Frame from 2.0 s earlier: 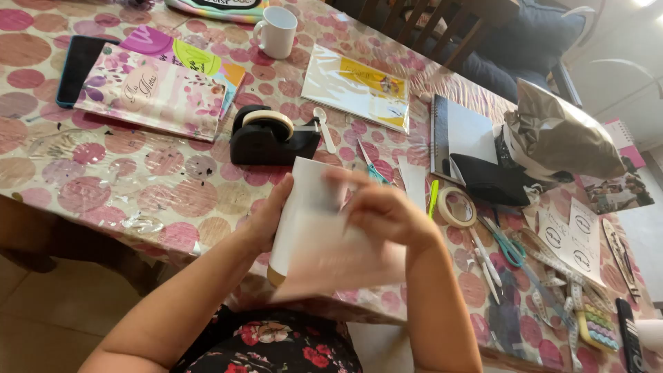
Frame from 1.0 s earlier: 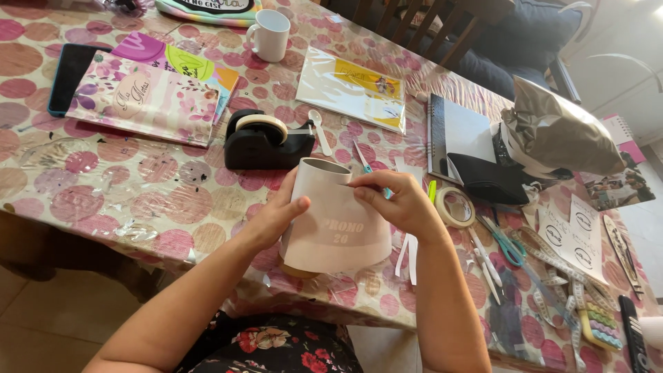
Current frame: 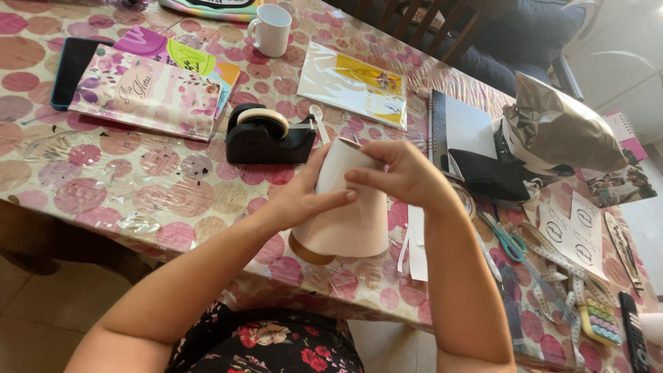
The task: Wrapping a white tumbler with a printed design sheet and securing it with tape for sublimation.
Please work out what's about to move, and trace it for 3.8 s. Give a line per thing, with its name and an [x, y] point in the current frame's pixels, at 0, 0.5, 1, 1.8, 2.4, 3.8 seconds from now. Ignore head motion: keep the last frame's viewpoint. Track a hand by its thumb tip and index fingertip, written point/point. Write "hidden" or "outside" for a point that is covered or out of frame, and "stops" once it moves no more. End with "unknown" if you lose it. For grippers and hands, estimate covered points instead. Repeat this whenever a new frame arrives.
white tumbler with brown base: [331, 202] [351, 196] [353, 198] [355, 203] [356, 203] [362, 177]
printed design sheet: [342, 204] [357, 194] [358, 195] [365, 203] [367, 203] [368, 177]
left hand: [359, 200]/[342, 140] [371, 202]/[358, 146] [374, 209]/[359, 150] [372, 224]/[360, 155] [373, 221]/[359, 151] [347, 206]/[324, 141]
right hand: [352, 175]/[353, 172] [368, 163]/[371, 162] [374, 168]/[372, 164] [377, 177]/[372, 171] [377, 175]/[375, 170] [401, 156]/[403, 148]

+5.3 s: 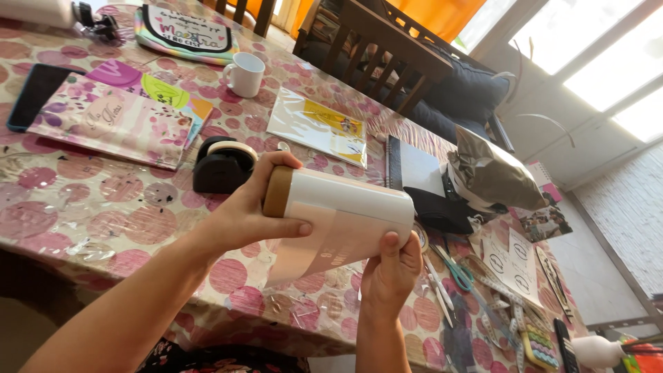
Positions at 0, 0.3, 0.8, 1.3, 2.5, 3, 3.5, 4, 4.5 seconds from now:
white tumbler with brown base: [340, 206] [338, 204] [340, 204] [323, 203] [233, 86] [265, 98] [261, 97] [296, 163] [321, 188]
printed design sheet: [331, 238] [330, 237] [334, 237] [322, 232] [229, 81] [262, 91] [259, 91] [297, 160] [322, 192]
left hand: [306, 229]/[297, 170] [306, 229]/[297, 170] [307, 228]/[299, 169] [325, 236]/[341, 168] [215, 75]/[239, 84] [263, 84]/[264, 96] [259, 89]/[261, 96] [310, 172]/[292, 138] [335, 213]/[305, 156]
right hand: [395, 237]/[389, 238] [395, 234]/[389, 234] [396, 227]/[389, 224] [362, 212]/[371, 212] [268, 155]/[269, 157] [283, 159]/[282, 162] [283, 174]/[284, 176] [359, 137]/[365, 122] [349, 160]/[353, 156]

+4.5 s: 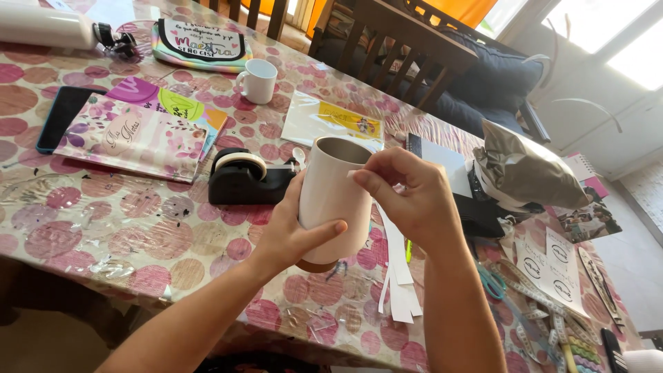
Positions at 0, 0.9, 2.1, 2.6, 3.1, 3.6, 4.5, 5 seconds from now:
white tumbler with brown base: [333, 203] [332, 204] [329, 228] [325, 231] [328, 234] [329, 222] stops
printed design sheet: [334, 207] [332, 207] [330, 223] [326, 228] [329, 230] [330, 217] stops
left hand: [348, 230]/[316, 168] [347, 237]/[312, 167] [326, 228]/[334, 202] [326, 237]/[311, 197] [318, 232]/[319, 202] [311, 210]/[323, 197] [300, 196]/[317, 196] [295, 204]/[299, 197]
right hand: [359, 175]/[364, 171] [353, 173]/[376, 170] [359, 246]/[371, 220] [339, 257]/[359, 226] [346, 256]/[365, 216] [341, 252]/[370, 207] [337, 245]/[367, 200] [331, 241]/[365, 199]

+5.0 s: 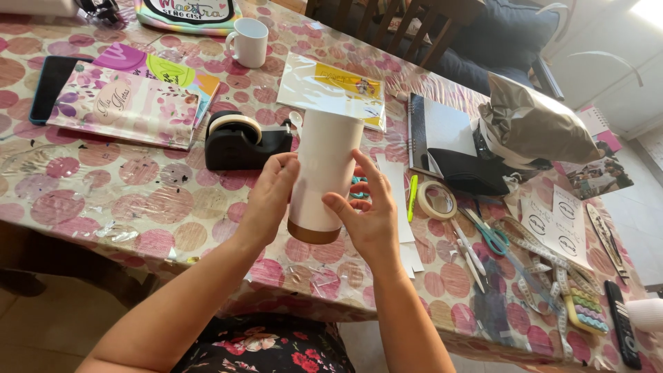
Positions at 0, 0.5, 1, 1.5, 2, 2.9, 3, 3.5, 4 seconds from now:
white tumbler with brown base: [324, 176] [312, 180] [310, 177] [308, 182] [306, 184] [310, 192] [308, 193] [308, 195] [308, 199]
printed design sheet: [325, 171] [313, 174] [312, 172] [310, 177] [308, 178] [310, 192] [308, 192] stops
left hand: [289, 162]/[294, 156] [315, 166]/[314, 152] [301, 165]/[318, 156] [301, 166]/[317, 170] [300, 154]/[324, 169] [307, 193]/[298, 153] [309, 191]/[301, 153] [303, 184]/[299, 150] [307, 190]/[299, 151]
right hand: [327, 197]/[361, 154] [325, 193]/[340, 161] [343, 187]/[343, 183] [342, 185]/[342, 189] [340, 187]/[337, 191] [307, 208]/[324, 213] [305, 209]/[323, 213] [308, 207]/[322, 212] [315, 203]/[325, 210]

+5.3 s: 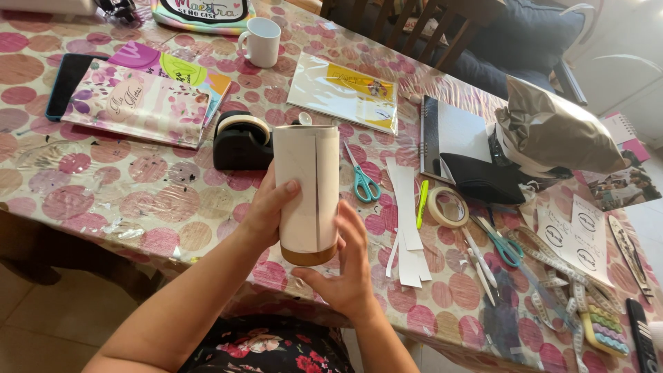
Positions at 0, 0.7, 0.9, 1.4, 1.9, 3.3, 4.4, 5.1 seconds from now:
white tumbler with brown base: [308, 195] [308, 197] [298, 200] [307, 231] [307, 248] [310, 242] [304, 243] [303, 242]
printed design sheet: [308, 191] [308, 194] [296, 195] [305, 231] [305, 249] [299, 250] [302, 246] [301, 244]
left hand: [296, 183]/[305, 155] [305, 190]/[296, 159] [291, 188]/[286, 169] [280, 233]/[243, 182] [271, 273]/[294, 237] [278, 227]/[308, 225] [277, 226]/[296, 221] [250, 221]/[256, 193]
right hand: [296, 272]/[336, 219] [316, 242]/[339, 202] [290, 285]/[327, 216] [319, 269]/[338, 251] [330, 276]/[334, 259] [301, 294]/[300, 300] [330, 256]/[341, 257] [334, 267]/[342, 268]

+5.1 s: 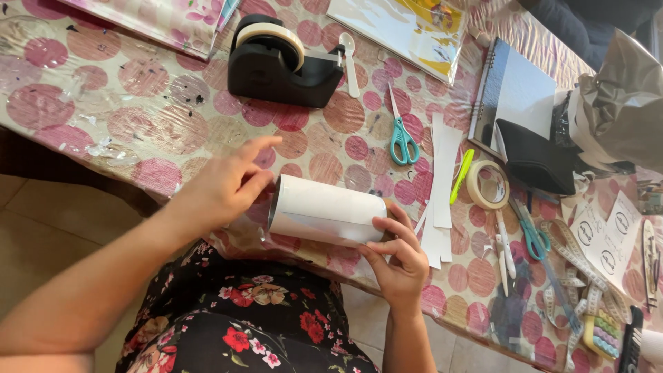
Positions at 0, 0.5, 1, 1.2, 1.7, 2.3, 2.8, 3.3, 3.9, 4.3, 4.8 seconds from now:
printed design sheet: [327, 212] [333, 218] [328, 226] [327, 226] [325, 224] [322, 222] [319, 218] [315, 220] [318, 217] [318, 219] [320, 222]
left hand: [272, 177]/[281, 141] [316, 203]/[314, 161] [314, 198]/[314, 162] [316, 194]/[316, 162] [306, 177]/[313, 162] [309, 193]/[310, 166] [309, 195]/[307, 163] [306, 210]/[314, 166] [307, 194]/[317, 165] [302, 199]/[315, 167] [312, 223]/[337, 183]
right hand: [362, 246]/[371, 250] [357, 251]/[367, 249] [349, 250]/[379, 207] [349, 250]/[379, 210] [347, 250]/[376, 215] [348, 246]/[368, 215] [342, 241]/[354, 215] [340, 240]/[356, 212] [298, 266]/[293, 255] [299, 269]/[291, 255] [354, 233]/[378, 191]

